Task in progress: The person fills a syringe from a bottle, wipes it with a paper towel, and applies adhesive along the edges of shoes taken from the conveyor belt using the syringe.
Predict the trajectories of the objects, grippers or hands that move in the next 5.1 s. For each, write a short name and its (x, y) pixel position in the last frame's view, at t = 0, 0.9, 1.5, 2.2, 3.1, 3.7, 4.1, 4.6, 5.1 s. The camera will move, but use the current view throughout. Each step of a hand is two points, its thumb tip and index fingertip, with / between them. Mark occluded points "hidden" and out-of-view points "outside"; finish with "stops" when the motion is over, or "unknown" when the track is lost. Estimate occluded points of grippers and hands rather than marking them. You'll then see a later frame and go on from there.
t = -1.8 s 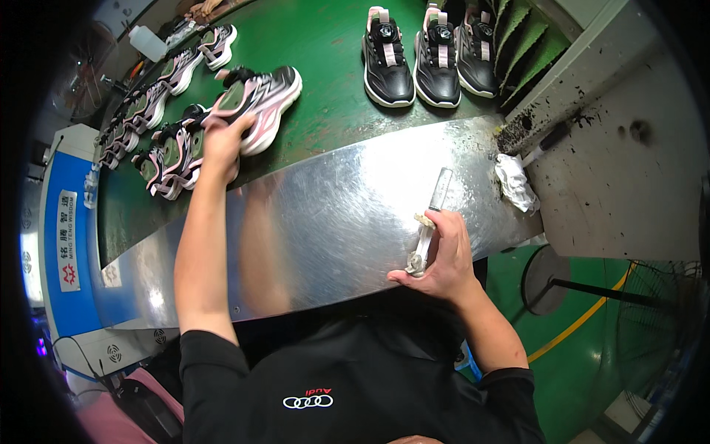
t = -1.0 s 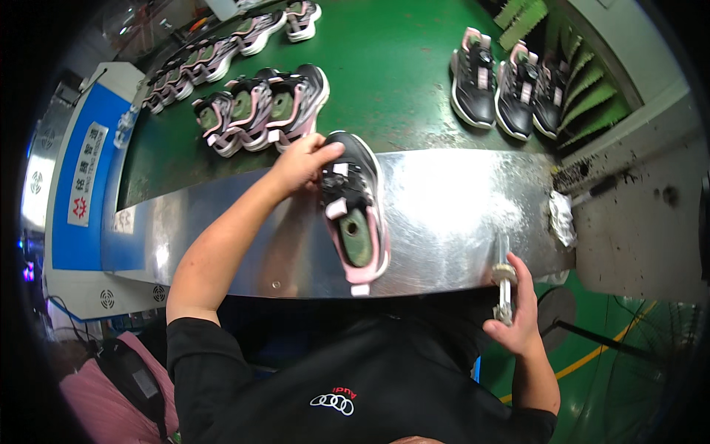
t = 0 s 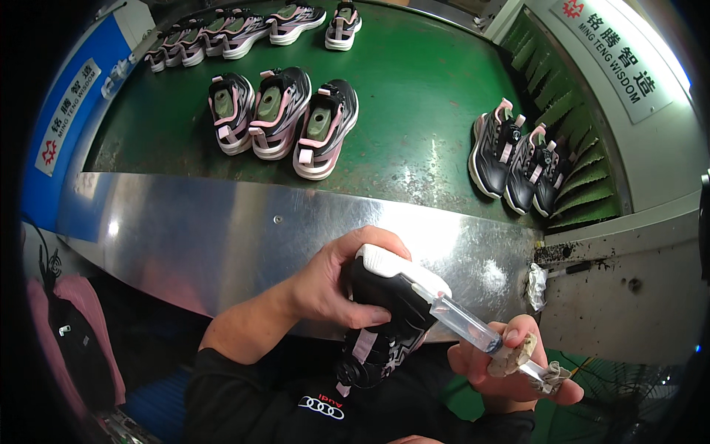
clear syringe with padded plunger: (495, 344) (485, 347) (461, 349) (453, 376) (444, 380) (433, 361) (429, 363) (428, 374) (450, 397)
black and pink sneaker: (388, 316) (390, 305) (382, 279) (365, 277) (341, 282) (276, 285) (285, 296) (326, 314) (342, 312)
left hand: (381, 320)/(402, 255) (369, 296)/(387, 231) (360, 236)/(385, 203) (333, 204)/(360, 201) (309, 190)/(325, 187) (224, 228)/(240, 222) (223, 297)/(237, 272) (285, 374)/(299, 326) (334, 391)/(350, 345)
right hand: (588, 391)/(509, 340) (555, 409)/(497, 347) (524, 409)/(469, 346) (507, 431)/(460, 376) (486, 434)/(452, 380) (460, 425)/(443, 360) (448, 427)/(436, 360) (447, 439)/(433, 373) outside/(447, 393)

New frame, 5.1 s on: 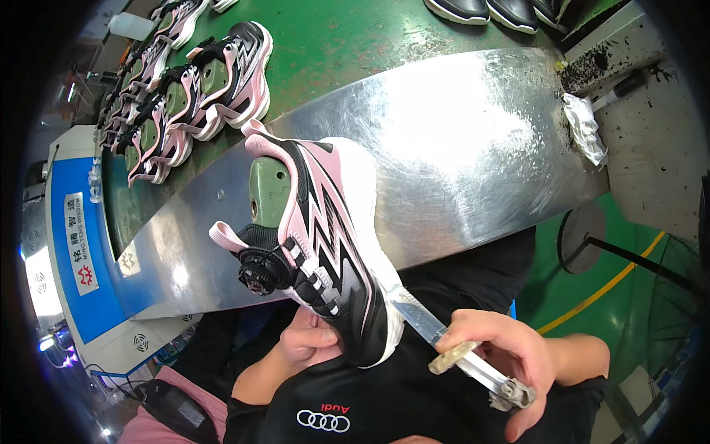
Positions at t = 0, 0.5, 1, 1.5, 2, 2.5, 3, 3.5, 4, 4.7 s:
clear syringe with padded plunger: (448, 345) (517, 389) (525, 378) (493, 360) (491, 340) (538, 276) (521, 242) (547, 208) (509, 245) (406, 228)
black and pink sneaker: (319, 244) (352, 238) (371, 225) (374, 198) (375, 187) (329, 242) (304, 242) (340, 240) (370, 240) hidden
left hand: (330, 340)/(351, 277) (393, 315)/(426, 278) (426, 277)/(445, 249) (432, 252)/(468, 219) (436, 242)/(465, 209) (345, 326)/(379, 279) (292, 338)/(311, 289) (399, 320)/(428, 300) (427, 323)/(458, 308) unknown
right hand: outside/(441, 339) outside/(510, 400) outside/(517, 396) (456, 423)/(477, 373) (449, 400)/(475, 355) (486, 370)/(539, 286) (509, 345)/(533, 219) (541, 298)/(556, 191) (635, 371)/(518, 224) (571, 337)/(413, 212)

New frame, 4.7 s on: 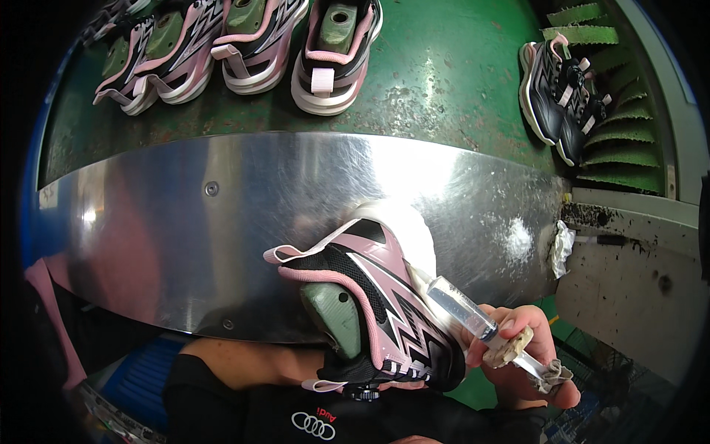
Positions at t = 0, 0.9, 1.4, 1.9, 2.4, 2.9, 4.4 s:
clear syringe with padded plunger: (493, 335) (505, 364) (547, 282) (523, 281) (522, 278) (520, 278) (545, 393)
black and pink sneaker: hidden hidden (359, 293) (542, 93) stops
black and pink sneaker: (335, 53) (335, 53) (335, 53) (335, 53) (369, 41) (316, 189) (412, 368)
right hand: (584, 403)/(506, 328) (584, 415)/(532, 350) (534, 333)/(550, 270) (479, 315)/(527, 271) (473, 313)/(527, 272) (469, 313)/(528, 274) (612, 432)/(571, 407)

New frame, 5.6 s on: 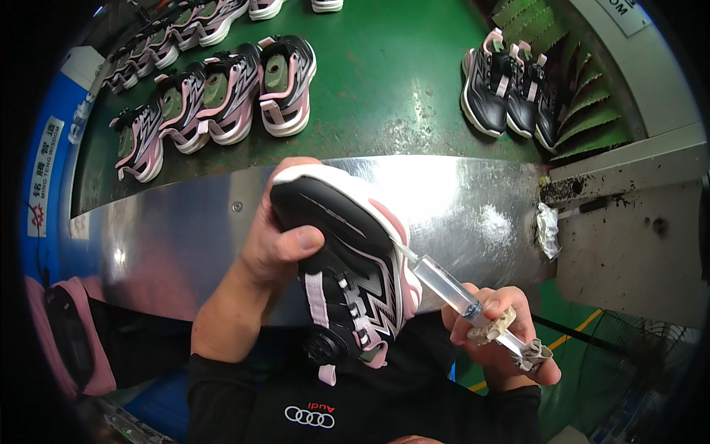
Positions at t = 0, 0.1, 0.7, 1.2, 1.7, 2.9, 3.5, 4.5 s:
clear syringe with padded plunger: (477, 314) (473, 314) (458, 344) (457, 353) (451, 354) (420, 339) (432, 348) (498, 402)
black and pink sneaker: (349, 264) (347, 260) (341, 247) (339, 250) (327, 253) (294, 279) (334, 293) (385, 286)
left hand: (317, 242)/(329, 174) (314, 228)/(332, 175) (292, 185)/(328, 162) (284, 166)/(325, 159) (278, 159)/(312, 154) (225, 305)/(225, 268) (306, 374)/(307, 320) (418, 335)/(437, 316)
right hand: (563, 383)/(485, 310) (558, 383)/(481, 309) (530, 406)/(461, 342) (521, 412)/(461, 353) (505, 412)/(454, 354) (451, 408)/(423, 337) (470, 424)/(427, 343) outside/(501, 410)

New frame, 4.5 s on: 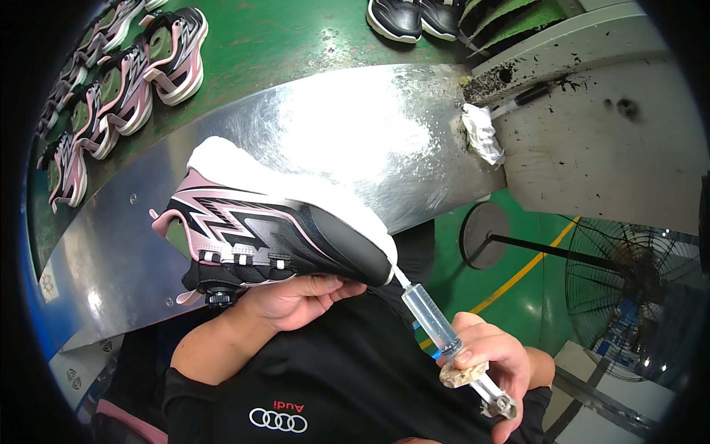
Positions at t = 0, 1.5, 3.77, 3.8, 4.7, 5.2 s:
clear syringe with padded plunger: (453, 351) (397, 332) (426, 197) (426, 196) (428, 210) (456, 212)
black and pink sneaker: (277, 228) (278, 192) outside stops
black and pink sneaker: (175, 55) (175, 55) (194, 42) (195, 42) (220, 173) (241, 177)
left hand: (331, 279)/(350, 251) (339, 242)/(364, 213) (184, 75)/(152, 56) (191, 69)/(157, 50) (177, 225)/(153, 168) (218, 114)/(216, 82)
right hand: outside/(456, 362) (373, 393)/(387, 348) (424, 257)/(422, 197) (424, 260)/(421, 200) (417, 271)/(423, 192) (523, 315)/(455, 187)

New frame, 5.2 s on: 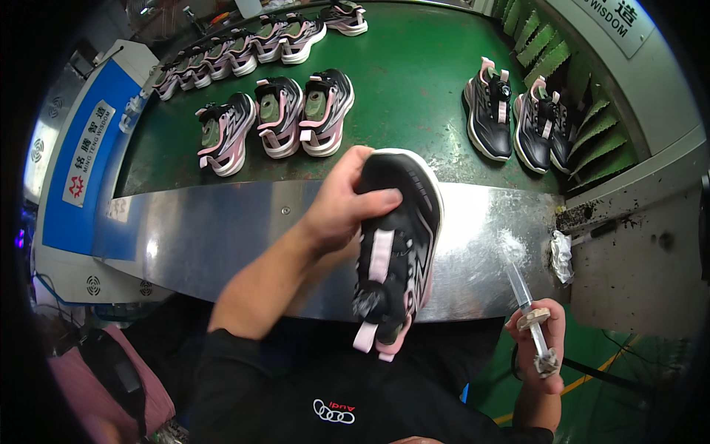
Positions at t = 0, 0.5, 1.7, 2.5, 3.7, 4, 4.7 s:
clear syringe with padded plunger: (530, 315) (502, 317) (483, 315) (468, 315) (463, 352) (460, 351) (440, 334)
black and pink sneaker: (396, 250) (356, 270) (356, 252) (395, 209) (382, 243) (383, 245) (318, 262)
left hand: (395, 198)/(387, 165) (366, 278)/(378, 209) (356, 268)/(370, 201) (336, 200)/(372, 176) (311, 169)/(338, 165) (311, 166)/(340, 162) (247, 211)/(266, 212)
right hand: (555, 391)/(533, 298) (609, 375)/(521, 303) (572, 393)/(493, 310) (537, 388)/(469, 311) (518, 409)/(465, 350) (512, 407)/(462, 351) (476, 403)/(442, 331)

